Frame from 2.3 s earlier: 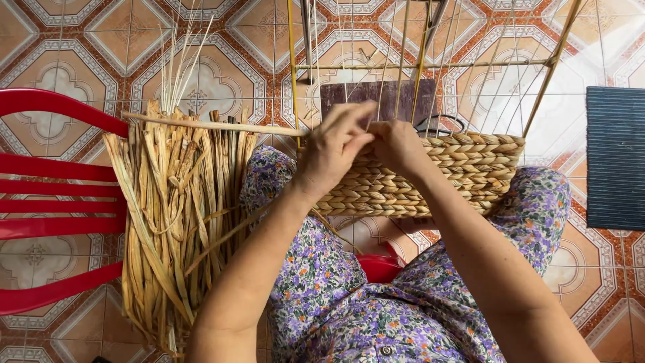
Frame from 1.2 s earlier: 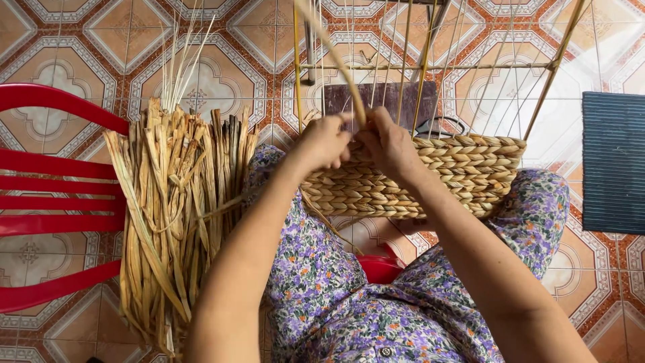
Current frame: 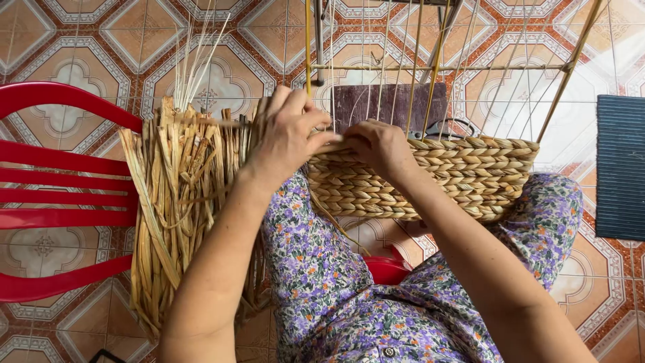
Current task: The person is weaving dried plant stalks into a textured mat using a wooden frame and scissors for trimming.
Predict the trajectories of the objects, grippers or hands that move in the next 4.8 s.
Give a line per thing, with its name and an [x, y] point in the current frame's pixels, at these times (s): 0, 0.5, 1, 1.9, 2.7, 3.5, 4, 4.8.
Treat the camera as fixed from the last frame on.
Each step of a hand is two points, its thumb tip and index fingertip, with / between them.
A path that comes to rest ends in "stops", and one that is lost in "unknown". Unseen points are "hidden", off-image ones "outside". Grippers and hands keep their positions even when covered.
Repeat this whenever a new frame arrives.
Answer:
dried plant stalk: [310, 135] [362, 74] [249, 152] hidden [313, 155] [302, 69] [255, 125] [304, 143]
dried plant stalk: [237, 124] [322, 161] [311, 180] [305, 66] [309, 145] [223, 169] [219, 208] [274, 130]
left hand: [335, 139]/[326, 121] [345, 106]/[347, 120] [318, 141]/[310, 137] [332, 123]/[328, 127] [305, 151]/[295, 153] [318, 122]/[323, 114] [316, 128]/[308, 111] [299, 151]/[305, 141]
right hand: [348, 144]/[345, 134] [365, 125]/[365, 122] [349, 130]/[349, 129] [341, 130]/[347, 122] [336, 128]/[345, 127] [333, 128]/[334, 124] [328, 128]/[327, 128] [327, 125]/[324, 123]

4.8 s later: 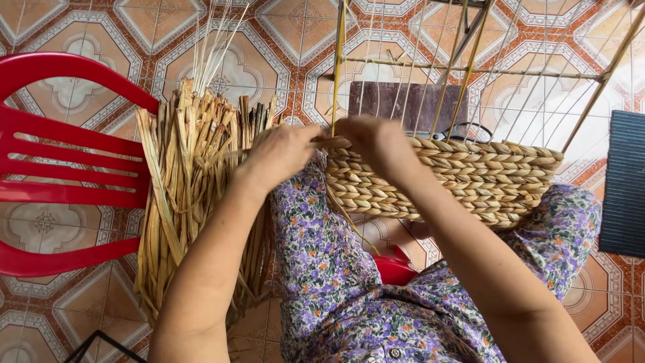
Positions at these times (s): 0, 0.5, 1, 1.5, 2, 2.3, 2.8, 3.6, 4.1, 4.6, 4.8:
dried plant stalk: [321, 140] [248, 200] [307, 175] [303, 165] [303, 165] [270, 153] [328, 134] [379, 145] [343, 181] [367, 169] [364, 165]
dried plant stalk: [292, 125] [338, 70] [345, 55] [300, 133] [268, 132] [256, 107] [270, 110] [288, 155] [364, 130] [369, 137] [369, 141]
left hand: [316, 148]/[322, 139] [328, 148]/[323, 135] [324, 103]/[330, 111] [277, 132]/[278, 126] [338, 184]/[338, 185] [321, 148]/[324, 151] [320, 131]/[327, 126] [325, 141]/[327, 128] [340, 131]/[338, 132] [347, 137]/[358, 131] [344, 121]/[352, 118]
right hand: [348, 124]/[344, 121] [341, 128]/[348, 112] [332, 123]/[341, 130] [318, 111]/[312, 104] [314, 136]/[330, 136] [299, 121]/[316, 122] [328, 104]/[326, 106] [359, 144]/[359, 140] [361, 136]/[350, 128] [373, 146]/[388, 123] [391, 150]/[406, 147]

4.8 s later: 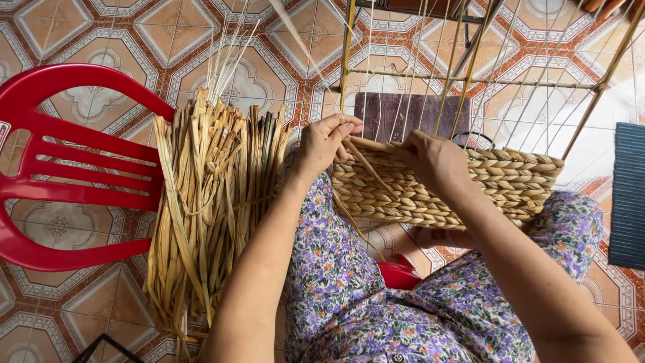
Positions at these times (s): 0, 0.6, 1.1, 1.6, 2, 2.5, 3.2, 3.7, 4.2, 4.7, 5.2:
dried plant stalk: [370, 168] [372, 120] [383, 140] [390, 144] [383, 153] [384, 153] [386, 154] hidden hidden hidden hidden
dried plant stalk: [375, 145] [379, 151] [383, 156] [380, 153] [414, 104] [395, 143] [411, 145] hidden hidden hidden hidden
dried plant stalk: hidden hidden hidden hidden hidden hidden hidden hidden hidden [253, 135] [278, 145]
left hand: [351, 126]/[358, 123] [355, 133]/[356, 131] [360, 136]/[370, 130] [366, 124]/[363, 117] [370, 135]/[368, 137] [374, 134]/[376, 135] [380, 125]/[377, 123] [385, 131]/[384, 133] [395, 131]/[400, 133] [265, 148]/[253, 145] [268, 159]/[271, 158]
right hand: [396, 154]/[411, 151] [372, 135]/[367, 121] [399, 145]/[408, 141] [398, 161]/[413, 152] [393, 138]/[394, 131] [405, 136]/[410, 117] [404, 177]/[408, 152] [405, 137]/[403, 123] [409, 145]/[417, 138] [412, 146]/[422, 147] [416, 137]/[419, 127]

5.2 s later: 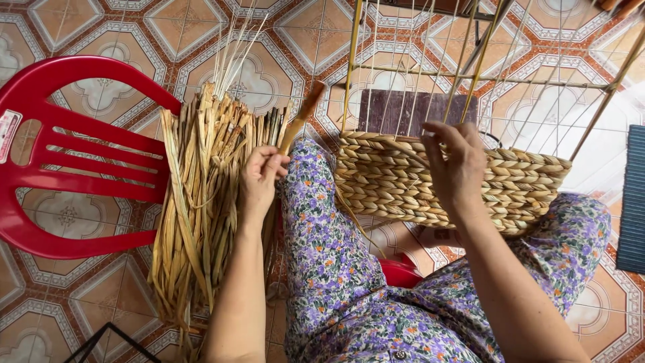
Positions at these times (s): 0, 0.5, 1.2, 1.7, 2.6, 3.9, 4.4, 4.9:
dried plant stalk: [287, 141] [351, 163] [385, 181] [439, 184] [547, 190] [571, 237] [560, 244] [529, 247]
left hand: [277, 155]/[281, 154] [344, 181]/[337, 163] [380, 181]/[384, 182] [385, 149]/[385, 141] [394, 147]/[399, 133] [420, 138]/[423, 136] [355, 141]/[354, 134] [254, 156]/[243, 152]
right hand: [426, 136]/[429, 126] [406, 137]/[403, 144] [435, 144]/[421, 136] unknown

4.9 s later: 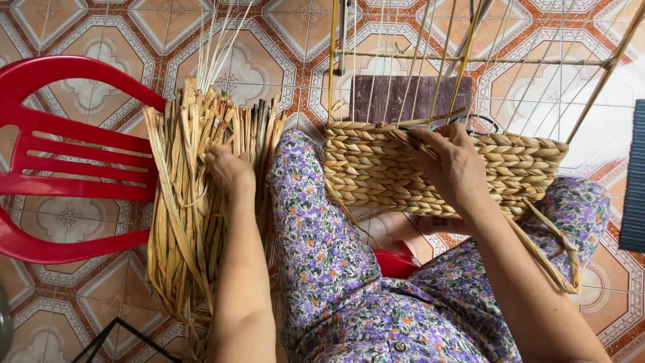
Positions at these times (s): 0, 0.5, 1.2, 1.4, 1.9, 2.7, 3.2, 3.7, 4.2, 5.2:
dried plant stalk: [519, 234] [525, 222] [514, 213] [483, 201] [474, 233] [585, 222] [540, 63] [551, 139] [465, 147] [565, 206]
dried plant stalk: [214, 156] [330, 145] [499, 176] [558, 187] [559, 161] [548, 173] [562, 208] [454, 197] [487, 252] [516, 90]
left hand: [243, 151]/[231, 148] [327, 150]/[327, 144] [402, 127]/[402, 119] [400, 128]/[400, 125] [392, 142]/[392, 140] [405, 124]/[411, 122] [403, 124]/[401, 128] [414, 131]/[414, 128] [416, 119]/[421, 110] [417, 130]/[418, 121]
right hand: [417, 155]/[417, 132] [410, 140]/[411, 116] [599, 120]/[600, 108] [462, 126]/[459, 122] [408, 130]/[408, 117] [419, 151]/[419, 135] [427, 135]/[430, 116] [483, 119]/[466, 116] [474, 151]/[488, 148] [451, 119]/[446, 110]

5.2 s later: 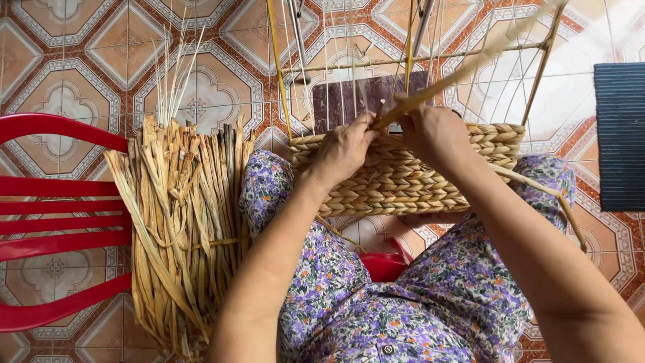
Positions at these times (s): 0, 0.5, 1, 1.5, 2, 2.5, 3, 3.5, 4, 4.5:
dried plant stalk: [524, 182] [430, 186] [407, 155] [411, 106] [378, 34] [389, 69] [442, 89] [489, 133] [521, 136] [553, 182]
dried plant stalk: [464, 73] [496, 148] [533, 168] [548, 181] [546, 217] [533, 202] [469, 186] [481, 192] [460, 151] [537, 56]
left hand: [374, 129]/[373, 119] [381, 131]/[386, 129] [385, 127]/[380, 112] [401, 137]/[394, 133] [395, 119]/[397, 118] [391, 116]/[392, 116] [384, 110]/[390, 105] [318, 127]/[321, 123] [403, 135]/[406, 129] [403, 128]/[407, 120]
right hand: [402, 114]/[396, 106] [409, 123]/[401, 115] [399, 145]/[411, 136] [415, 103]/[421, 93] [426, 95]/[425, 69] [436, 80]/[435, 83] [474, 115]/[466, 117] [553, 136]/[551, 129] [473, 158]/[473, 148] [421, 123]/[419, 121]

